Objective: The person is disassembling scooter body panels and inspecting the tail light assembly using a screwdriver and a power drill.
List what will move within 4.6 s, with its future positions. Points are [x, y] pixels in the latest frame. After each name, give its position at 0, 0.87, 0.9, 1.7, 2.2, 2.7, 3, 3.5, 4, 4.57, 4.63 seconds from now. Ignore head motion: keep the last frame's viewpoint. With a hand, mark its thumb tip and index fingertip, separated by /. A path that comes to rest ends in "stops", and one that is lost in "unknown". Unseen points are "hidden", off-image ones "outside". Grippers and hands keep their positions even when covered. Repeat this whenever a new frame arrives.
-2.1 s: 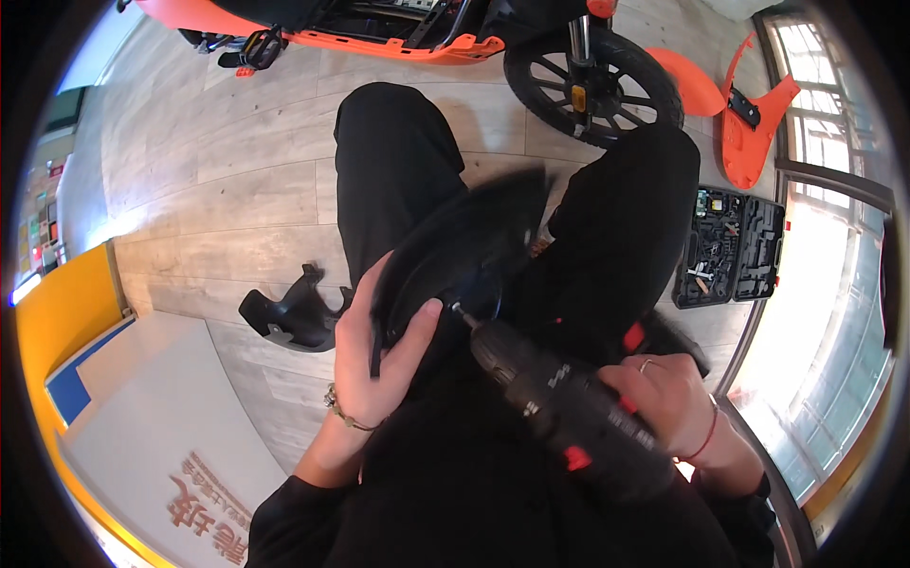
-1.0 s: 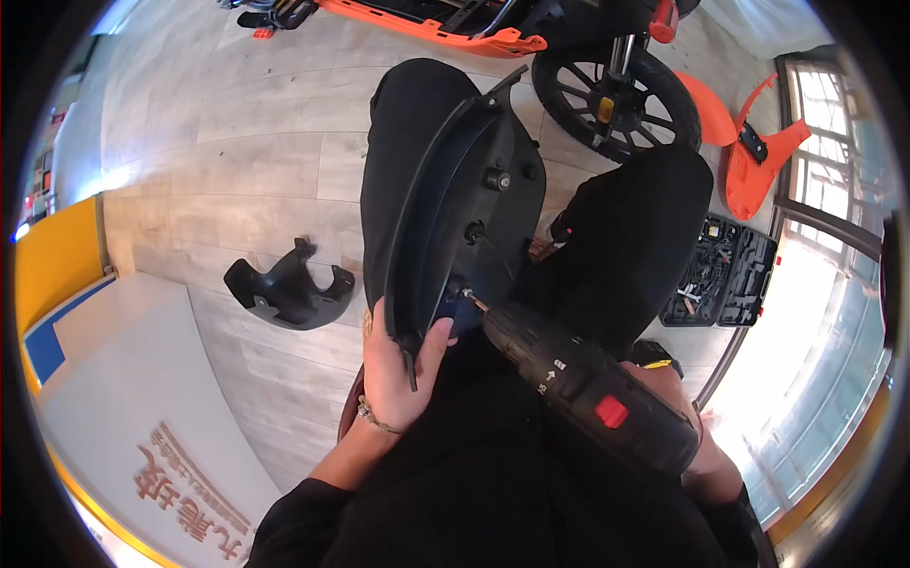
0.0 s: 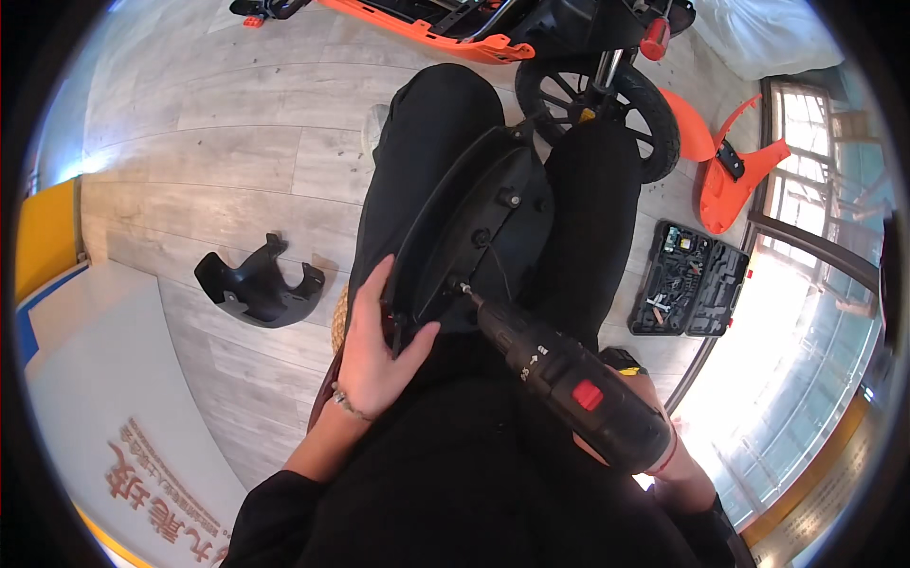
black cordless power drill: [572, 383] [578, 383] [578, 382] [647, 339] [634, 306] [631, 295] [631, 294] [639, 274] [634, 272] [642, 258] [644, 259]
black plastic scooter panel with red warning label: [469, 234] [493, 223] [493, 222] [491, 228] [487, 227] [482, 227] [489, 233] [489, 233] [485, 234] [474, 228] [475, 228]
left hand: [426, 321]/[399, 272] [467, 294]/[480, 282] [467, 295]/[479, 284] [472, 298]/[478, 284] [465, 291]/[480, 288] [459, 297]/[474, 286] [469, 297]/[478, 288] [444, 247]/[458, 251] [458, 261]/[461, 255] [465, 271]/[460, 267] [466, 270]/[461, 266]
right hand: [573, 424]/[576, 387] [578, 428]/[580, 385] [578, 428]/[580, 385] [633, 390]/[632, 378] [612, 360]/[616, 342] [615, 348]/[608, 319] [612, 349]/[612, 332] [627, 332]/[620, 292] [664, 306]/[642, 253] [692, 225]/[656, 198] [691, 228]/[658, 201]

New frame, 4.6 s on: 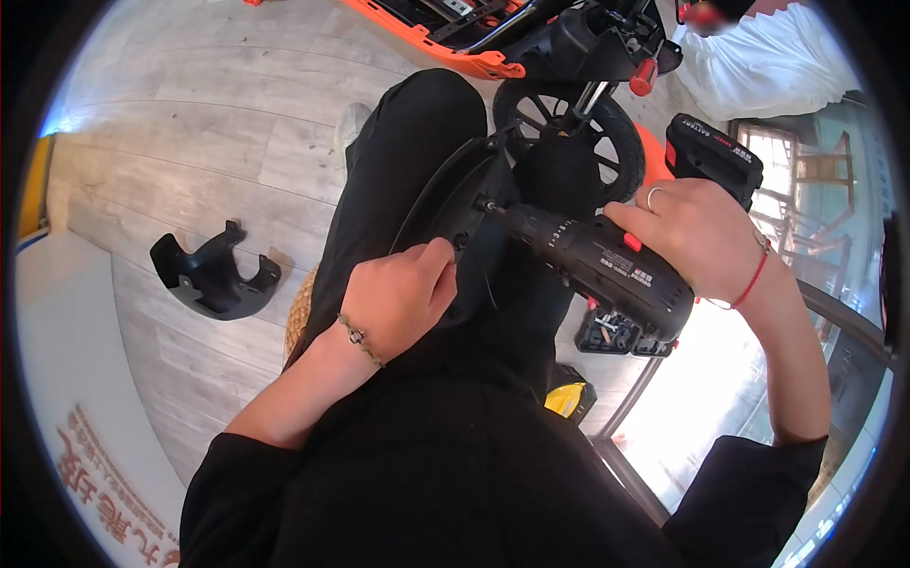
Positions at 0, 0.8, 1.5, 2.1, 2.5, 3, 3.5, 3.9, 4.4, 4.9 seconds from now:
black cordless power drill: [614, 267] [613, 251] [620, 255] [624, 270] [619, 297] [533, 290] [542, 304] [538, 302] [571, 279] [571, 279]
black plastic scooter panel with red warning label: [459, 227] [455, 227] [477, 238] [488, 242] [488, 242] [488, 242] [497, 227] [488, 233] [511, 245] [531, 281]
left hand: [444, 267]/[440, 263] [447, 281]/[443, 276] [475, 251]/[469, 233] [492, 206]/[493, 194] [465, 158]/[468, 163] [394, 239]/[381, 257] [411, 234]/[384, 239] [370, 229]/[346, 246] [368, 254]/[339, 272] [437, 316]/[420, 319]
right hand: [659, 242]/[632, 217] [622, 306]/[616, 282] [616, 310]/[602, 290] [613, 322]/[605, 300] [600, 346]/[605, 315] [535, 339]/[564, 291] [535, 356]/[565, 311] [539, 353]/[570, 312] [524, 331]/[545, 287] [504, 315]/[508, 311]

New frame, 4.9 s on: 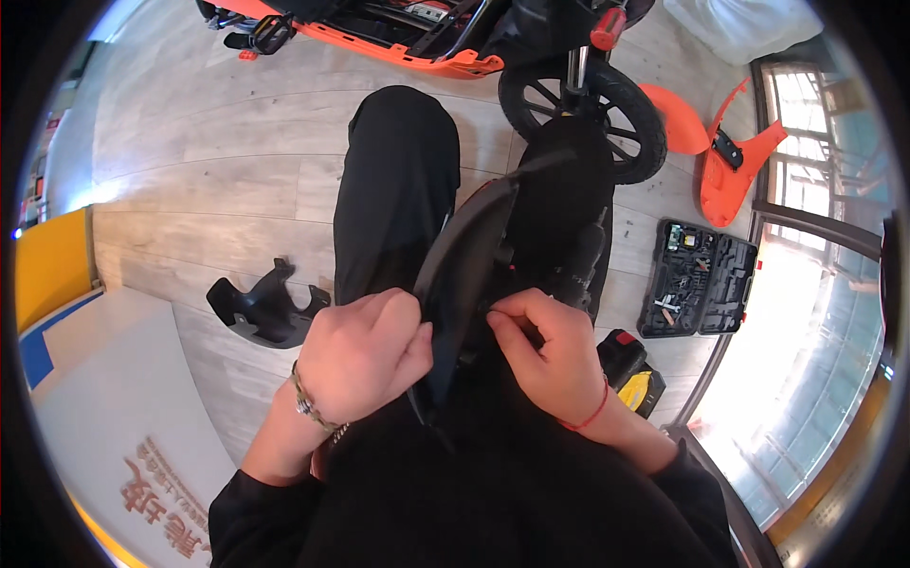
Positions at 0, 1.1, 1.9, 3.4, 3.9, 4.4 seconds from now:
black plastic scooter panel with red warning label: [466, 291] [476, 284] [498, 288] [531, 280] [582, 267] [579, 260]
red tail light with black back and cable: hidden [457, 274] [442, 262] [310, 250] [264, 260] [242, 266]
left hand: [421, 331]/[396, 337] [442, 293]/[442, 282] [435, 304]/[405, 311] [269, 263]/[322, 244] [224, 305]/[270, 257] [201, 305]/[259, 286]
right hand: [497, 322]/[501, 317] [510, 310]/[508, 309] [508, 293]/[487, 272] [560, 313]/[539, 280] [618, 286]/[583, 269] [618, 266]/[588, 247]

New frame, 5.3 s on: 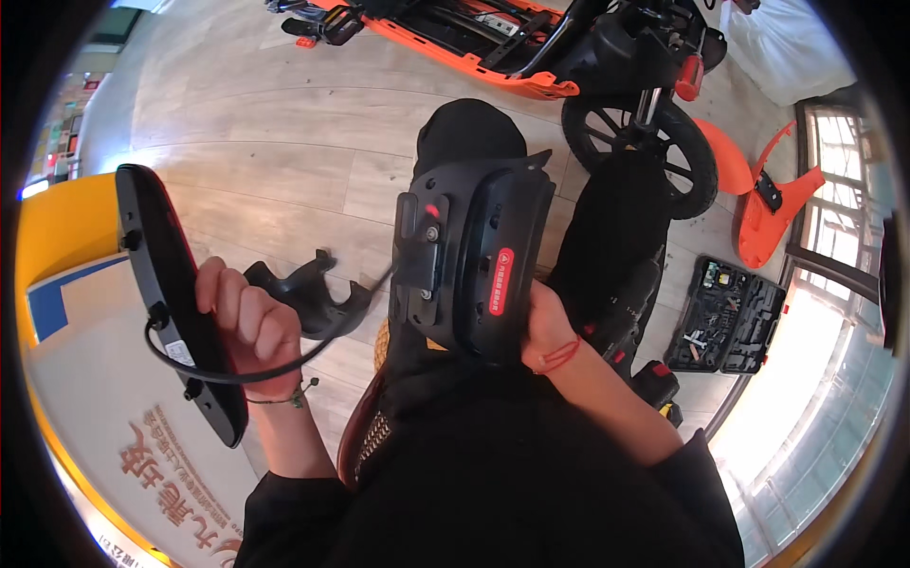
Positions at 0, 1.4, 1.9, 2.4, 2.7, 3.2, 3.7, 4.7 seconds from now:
black plastic scooter panel with red warning label: [472, 260] [473, 234] stops
red tail light with black back and cable: [178, 305] [464, 301] [464, 294] [484, 292] [494, 295] [508, 285] [598, 305] [808, 359]
left hand: [189, 300]/[203, 309] [414, 322]/[476, 300] [418, 317]/[481, 296] [447, 338]/[475, 287] [453, 321]/[474, 289] [488, 365]/[468, 336] [545, 411]/[534, 382] [425, 317]/[435, 332]
right hand: [505, 265]/[475, 258] [505, 417]/[509, 360] [488, 418]/[499, 358] [485, 401]/[497, 338] [496, 383]/[502, 329] [517, 361]/[526, 291] [621, 324]/[556, 272] [836, 402]/[782, 251]

